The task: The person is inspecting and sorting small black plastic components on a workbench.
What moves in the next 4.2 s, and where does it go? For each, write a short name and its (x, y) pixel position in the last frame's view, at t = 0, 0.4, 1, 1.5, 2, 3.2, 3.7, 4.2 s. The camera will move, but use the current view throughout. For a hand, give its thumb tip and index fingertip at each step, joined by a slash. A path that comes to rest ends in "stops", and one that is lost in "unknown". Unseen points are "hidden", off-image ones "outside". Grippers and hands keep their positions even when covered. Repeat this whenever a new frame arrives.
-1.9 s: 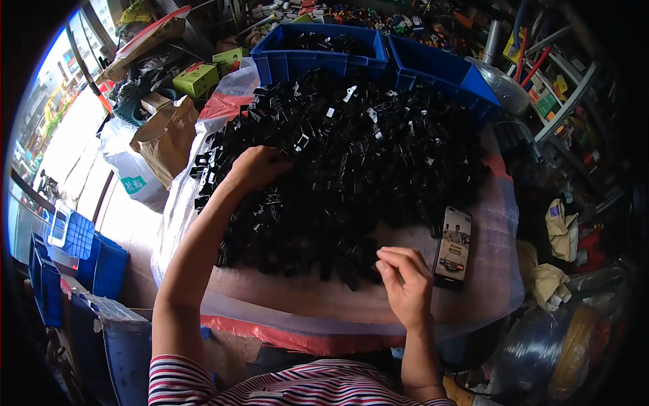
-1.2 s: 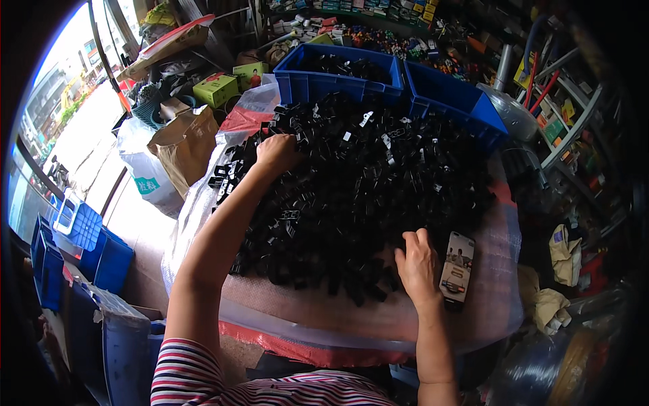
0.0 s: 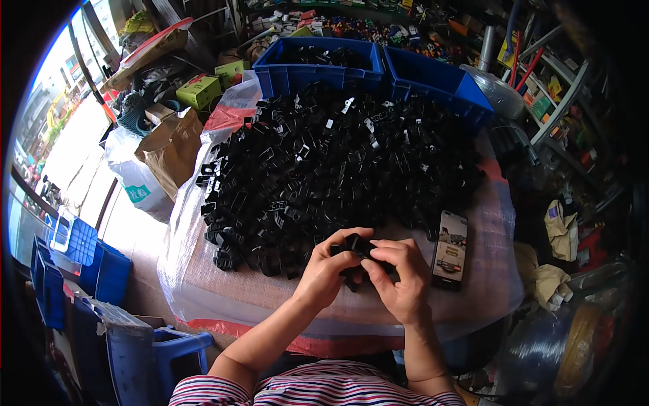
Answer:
black plastic clips: (355, 247) (366, 247) (351, 254) (334, 250) (281, 229) (339, 268) (336, 273) (313, 259)
left hand: (357, 256)/(364, 230) (362, 261)/(365, 238) (358, 265)/(360, 234) (344, 247)/(348, 227) (287, 232)/(288, 210) (354, 283)/(353, 253) (361, 285)/(351, 257) (315, 256)/(315, 240)
right hand: (364, 265)/(374, 254) (376, 258)/(385, 238) (359, 265)/(364, 250) (345, 268)/(349, 244) (357, 175)/(345, 164) (359, 280)/(362, 252) (358, 286)/(361, 263) (367, 257)/(374, 228)

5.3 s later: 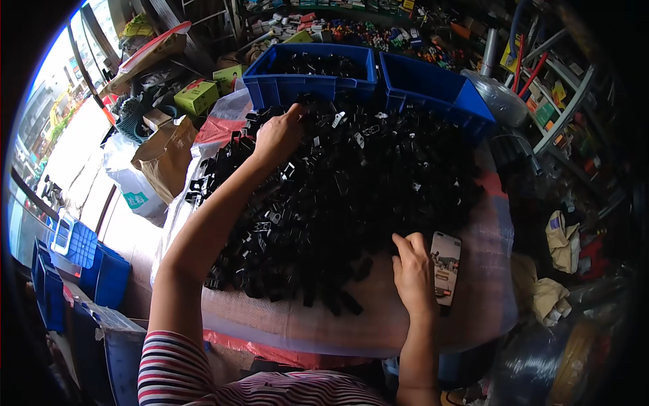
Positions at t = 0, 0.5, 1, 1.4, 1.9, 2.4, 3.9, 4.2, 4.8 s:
black plastic clip: hidden (327, 258) (336, 280) (339, 285) (249, 198) hidden hidden hidden hidden
black plastic clip: hidden (367, 274) (350, 282) hidden hidden hidden hidden hidden hidden
black plastic clip: hidden hidden hidden hidden hidden hidden (331, 286) (324, 287) (246, 199)
left hand: (306, 123)/(305, 117) (321, 267)/(339, 243) (334, 288)/(349, 265) (343, 289)/(347, 269) (242, 183)/(250, 180) (282, 194)/(279, 186) (343, 300)/(341, 264) (336, 284)/(337, 263) (243, 177)/(245, 161)
right hand: (400, 259)/(399, 238) (359, 286)/(372, 267) (351, 291)/(355, 276) (348, 292)/(354, 272) (405, 275)/(408, 261) (395, 269)/(398, 257) (337, 298)/(348, 283) (337, 295)/(348, 271) (414, 261)/(424, 247)

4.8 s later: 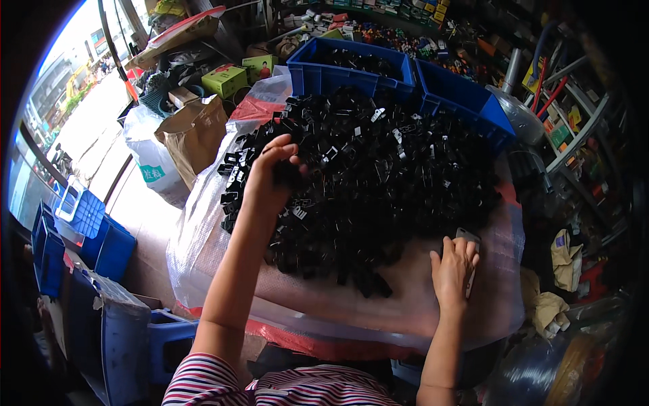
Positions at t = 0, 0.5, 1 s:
left hand: (288, 151)/(290, 137) (306, 154)/(304, 151) (394, 264)/(406, 262)
right hand: (437, 251)/(446, 239) (413, 272)/(421, 255) (417, 251)/(430, 232)

